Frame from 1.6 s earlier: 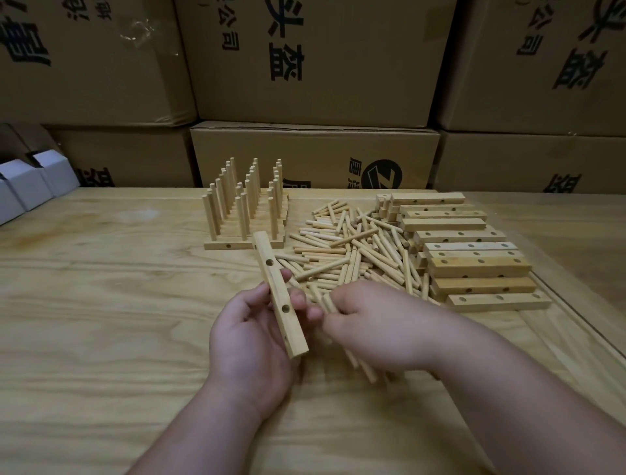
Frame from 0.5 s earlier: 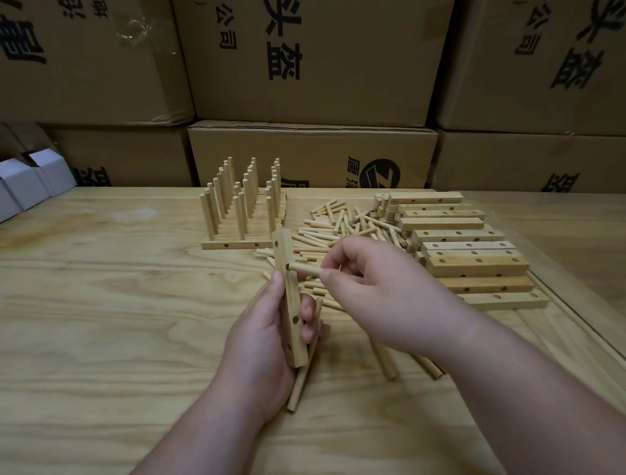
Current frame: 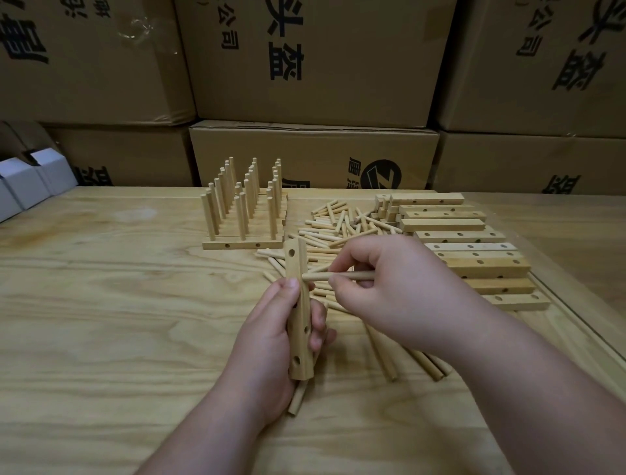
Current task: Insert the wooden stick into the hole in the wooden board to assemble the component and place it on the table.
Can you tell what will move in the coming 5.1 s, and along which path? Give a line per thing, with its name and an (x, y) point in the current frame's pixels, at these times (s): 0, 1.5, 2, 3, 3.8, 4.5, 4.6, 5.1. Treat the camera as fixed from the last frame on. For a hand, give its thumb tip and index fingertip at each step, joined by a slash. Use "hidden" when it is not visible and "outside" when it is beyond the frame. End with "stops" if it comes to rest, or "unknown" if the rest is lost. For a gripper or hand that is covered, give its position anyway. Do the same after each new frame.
pale wooden board with holes: (299, 309) (306, 332) (303, 370) (305, 381) (308, 381) (314, 380) (313, 379) (291, 360)
wooden stick: (339, 276) (348, 271) (352, 295) (344, 302) (342, 303) (344, 304) (341, 302) (308, 269)
left hand: (298, 280)/(307, 291) (305, 282)/(309, 282) (314, 288)/(322, 292) (301, 284)/(326, 348) (299, 285)/(325, 347) (301, 286)/(328, 336) (294, 285)/(327, 333) (274, 275)/(308, 297)
right hand: (325, 280)/(331, 283) (335, 265)/(338, 277) (335, 291)/(340, 302) (315, 297)/(327, 310) (316, 302)/(336, 318) (319, 304)/(339, 320) (312, 302)/(334, 319) (314, 299)/(325, 333)

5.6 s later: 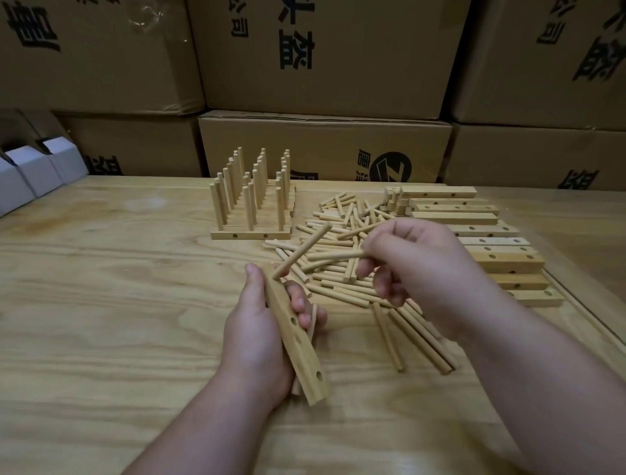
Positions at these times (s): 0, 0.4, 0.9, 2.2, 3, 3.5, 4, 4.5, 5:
pale wooden board with holes: (292, 333) (291, 334) (292, 338) (297, 346) (295, 348) (297, 347) (296, 346) (296, 347) (294, 339)
wooden stick: (301, 251) (298, 252) (303, 257) (307, 264) (314, 266) (323, 268) (322, 268) (321, 268) (313, 262)
wooden stick: (340, 255) (327, 302) (327, 310) (331, 318) (329, 319) (332, 320) (333, 320) (332, 321) (324, 316)
left hand: (256, 261)/(303, 283) (251, 260)/(292, 298) (254, 259)/(299, 268) (256, 266)/(319, 281) (262, 264)/(323, 284) (266, 263)/(327, 290) (265, 263)/(325, 281) (263, 264)/(322, 285) (258, 262)/(316, 274)
right hand: (365, 247)/(358, 252) (320, 299)/(325, 295) (315, 308)/(315, 314) (299, 321)/(306, 341) (301, 324)/(310, 347) (302, 325)/(313, 342) (303, 325)/(304, 343) (303, 324)/(308, 343) (314, 273)/(313, 308)

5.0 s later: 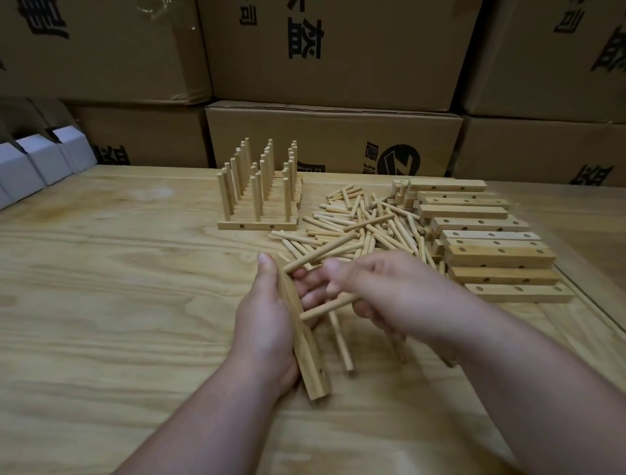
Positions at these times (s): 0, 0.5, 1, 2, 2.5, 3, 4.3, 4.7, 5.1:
pale wooden board with holes: (300, 328) (283, 317) (274, 317) (278, 318) (277, 320) (277, 321) (338, 258) (254, 215) (223, 232)
wooden stick: (320, 252) (274, 235) (280, 238) (301, 244) (295, 243) (287, 243) (288, 220) (207, 171) (179, 206)
wooden stick: (331, 306) (305, 276) (308, 282) (320, 299) (316, 297) (314, 295) (335, 216) (255, 170) (215, 200)
wooden stick: (339, 338) (354, 292) (335, 352) (332, 355) (333, 355) (333, 354) (380, 213) (301, 168) (249, 194)
left hand: (266, 251)/(324, 264) (231, 254)/(273, 261) (233, 245)/(269, 265) (243, 238)/(282, 263) (236, 240)/(277, 263) (231, 245)/(274, 264) (275, 257)/(292, 244) (293, 281)/(305, 284) (299, 290)/(311, 297)
right hand: (322, 262)/(320, 297) (348, 301)/(357, 330) (335, 345)/(325, 355) (292, 361)/(306, 367) (293, 362)/(308, 371) (300, 359)/(316, 368) (379, 250)/(381, 237) (299, 215)/(300, 200) (248, 224)/(254, 216)

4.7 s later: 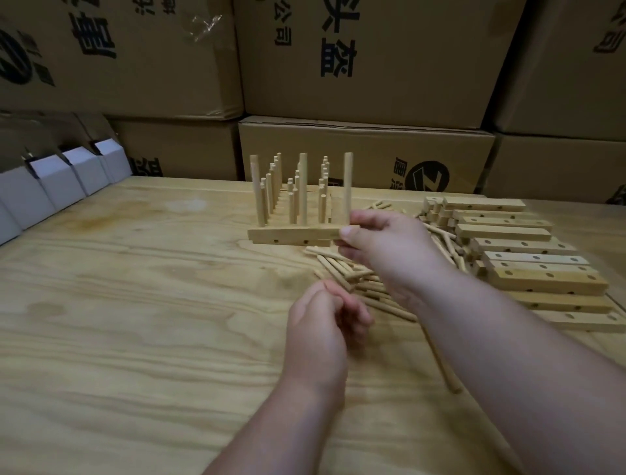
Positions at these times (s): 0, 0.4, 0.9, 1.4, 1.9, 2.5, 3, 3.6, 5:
pale wooden board with holes: (301, 234) (261, 247) (289, 248) stops
wooden stick: (258, 190) (221, 221) (259, 218) stops
wooden stick: (303, 189) (254, 216) (292, 219) stops
wooden stick: (347, 188) (288, 210) (326, 222) stops
golden wooden board with holes: (550, 280) (550, 280) (550, 280) (550, 280) (550, 280) (550, 280) (543, 281) (514, 256) (361, 298)
darker wooden stick: (440, 357) (440, 357) (440, 357) (440, 357) (440, 357) (440, 357) (440, 357) (440, 357) (432, 336)
left hand: (342, 303)/(358, 307) (350, 312)/(364, 321) (358, 314)/(375, 323) (360, 314)/(375, 323) (361, 316)/(376, 324) (354, 293)/(376, 321) (356, 296)/(369, 320) (376, 297)/(390, 307) (368, 283)/(362, 266)
right hand: (343, 234)/(344, 219) (285, 240)/(290, 232) (319, 247)/(325, 249) (320, 241)/(326, 242) (330, 234)/(333, 240) (522, 253)/(520, 255) (516, 296)/(506, 259) (500, 243)/(511, 231) (432, 332)/(449, 352)

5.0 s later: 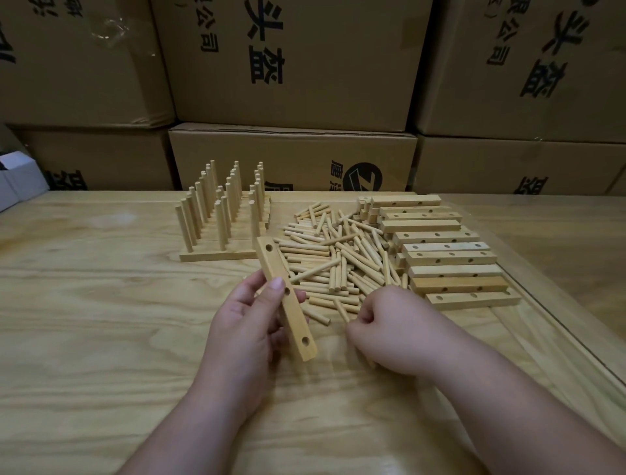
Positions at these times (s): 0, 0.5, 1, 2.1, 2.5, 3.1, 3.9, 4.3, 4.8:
golden wooden board with holes: (288, 299) (270, 327) (286, 352) (295, 383) (299, 386) stops
darker wooden stick: (352, 328) (333, 297) (334, 290) (324, 314) stops
left hand: (282, 284)/(283, 268) (247, 275)/(266, 257) (271, 279)/(300, 274) (283, 284)/(315, 323) (292, 286)/(316, 334) (296, 286)/(319, 334) (300, 287)/(319, 335) (297, 285)/(319, 337) (288, 284)/(327, 331)
right hand: (352, 324)/(370, 340) (332, 301)/(334, 297) (328, 290)/(327, 295) (318, 306)/(350, 345) (316, 313)/(354, 347) (318, 312)/(343, 342) (319, 311)/(342, 339) (318, 308)/(342, 338) (315, 308)/(326, 336)

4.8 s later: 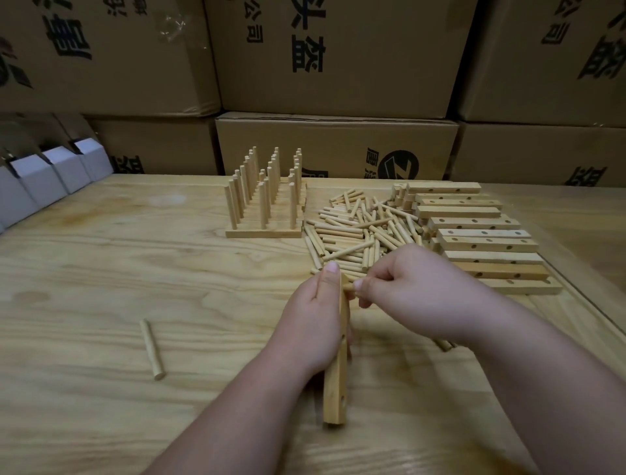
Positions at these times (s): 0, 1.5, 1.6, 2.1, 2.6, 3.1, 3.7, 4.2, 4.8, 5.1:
golden wooden board with holes: (337, 348) (374, 328) (365, 339) (355, 360) (360, 355) (343, 318) (299, 282) (317, 299) (307, 290) (291, 284)
darker wooden stick: (357, 287) (380, 254) (372, 265) (345, 291) (360, 275) (326, 246) (325, 220) (356, 240) (328, 222) (296, 216)
light wooden stick: (152, 349) (144, 342) (206, 313) (325, 281) (374, 258) (363, 289) (352, 269) (355, 293) (339, 266) (311, 251)
left hand: (327, 256)/(361, 300) (156, 349)/(154, 306) (220, 320)/(215, 277) (313, 270)/(318, 263) (352, 304)/(355, 260) (323, 268)/(307, 232) (282, 246)/(306, 250) (301, 245)/(339, 272) (283, 242)/(324, 265) (268, 242)/(301, 257)
right hand: (351, 279)/(360, 305) (378, 245)/(371, 255) (365, 255)/(364, 267) (346, 266)/(349, 279) (380, 273)/(370, 248) (339, 308)/(355, 318) (344, 267)/(347, 284) (333, 291)/(344, 311) (366, 219)/(355, 246) (415, 312)/(434, 319)

